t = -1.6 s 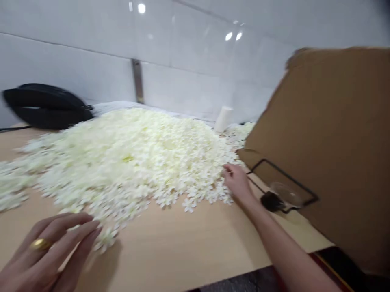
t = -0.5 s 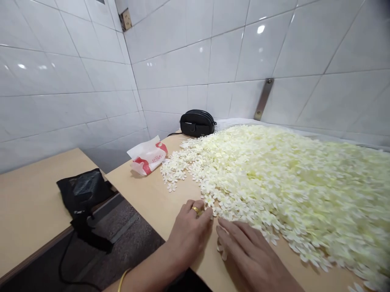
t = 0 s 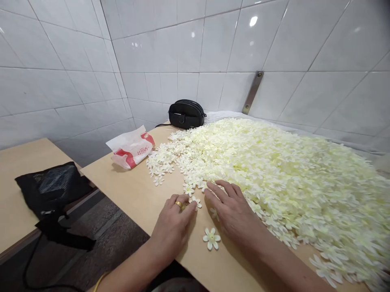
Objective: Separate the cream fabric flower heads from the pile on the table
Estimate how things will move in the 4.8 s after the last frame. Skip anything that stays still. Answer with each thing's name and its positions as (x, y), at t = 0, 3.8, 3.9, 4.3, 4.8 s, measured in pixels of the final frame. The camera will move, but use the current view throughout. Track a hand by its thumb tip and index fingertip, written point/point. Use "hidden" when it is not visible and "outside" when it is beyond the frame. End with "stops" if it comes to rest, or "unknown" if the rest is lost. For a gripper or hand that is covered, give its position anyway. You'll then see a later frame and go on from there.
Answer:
cream fabric flower head: (211, 238) hidden (274, 280) (274, 276) (270, 266)
left hand: (188, 214)/(199, 206) (174, 174)/(166, 158) (182, 173)/(174, 157) (258, 283)/(285, 284) outside

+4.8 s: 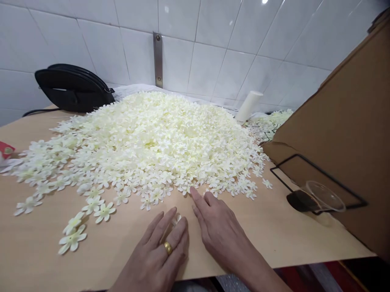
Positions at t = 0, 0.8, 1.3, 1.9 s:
cream fabric flower head: (177, 220) (165, 220) (159, 215) (158, 223)
left hand: (178, 251)/(192, 233) (160, 215)/(168, 200) (149, 233)/(162, 217) (150, 256)/(166, 235)
right hand: (202, 210)/(190, 190) (202, 173)/(197, 177) (201, 183)/(195, 184) (172, 251)/(157, 228)

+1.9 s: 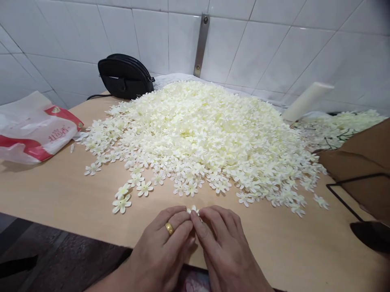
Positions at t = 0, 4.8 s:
cream fabric flower head: (193, 211) (215, 199)
right hand: (204, 241)/(191, 215) (226, 218)/(216, 200)

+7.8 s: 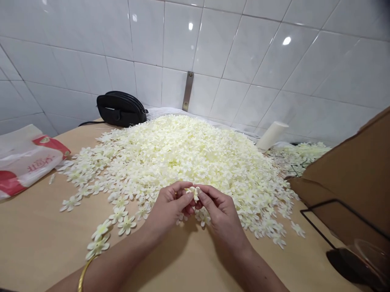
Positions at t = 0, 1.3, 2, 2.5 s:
left hand: (198, 193)/(196, 188) (197, 190)/(191, 190) (196, 185)/(193, 197) (197, 189)/(195, 202)
right hand: (199, 191)/(191, 188) (199, 193)/(191, 188) (200, 197)/(198, 188) (201, 196)/(200, 210)

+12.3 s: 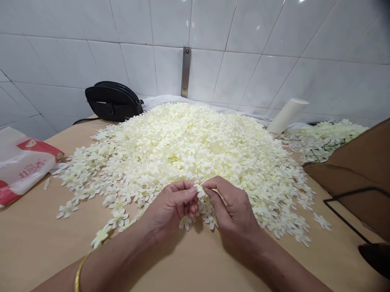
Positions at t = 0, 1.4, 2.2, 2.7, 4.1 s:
left hand: (199, 189)/(194, 194) (199, 191)/(196, 191) (199, 184)/(201, 182) (201, 193)/(195, 194) (194, 182)/(195, 200)
right hand: (208, 191)/(201, 198) (205, 191)/(200, 184) (204, 191)/(207, 191) (205, 189)/(198, 185) (200, 208)/(187, 193)

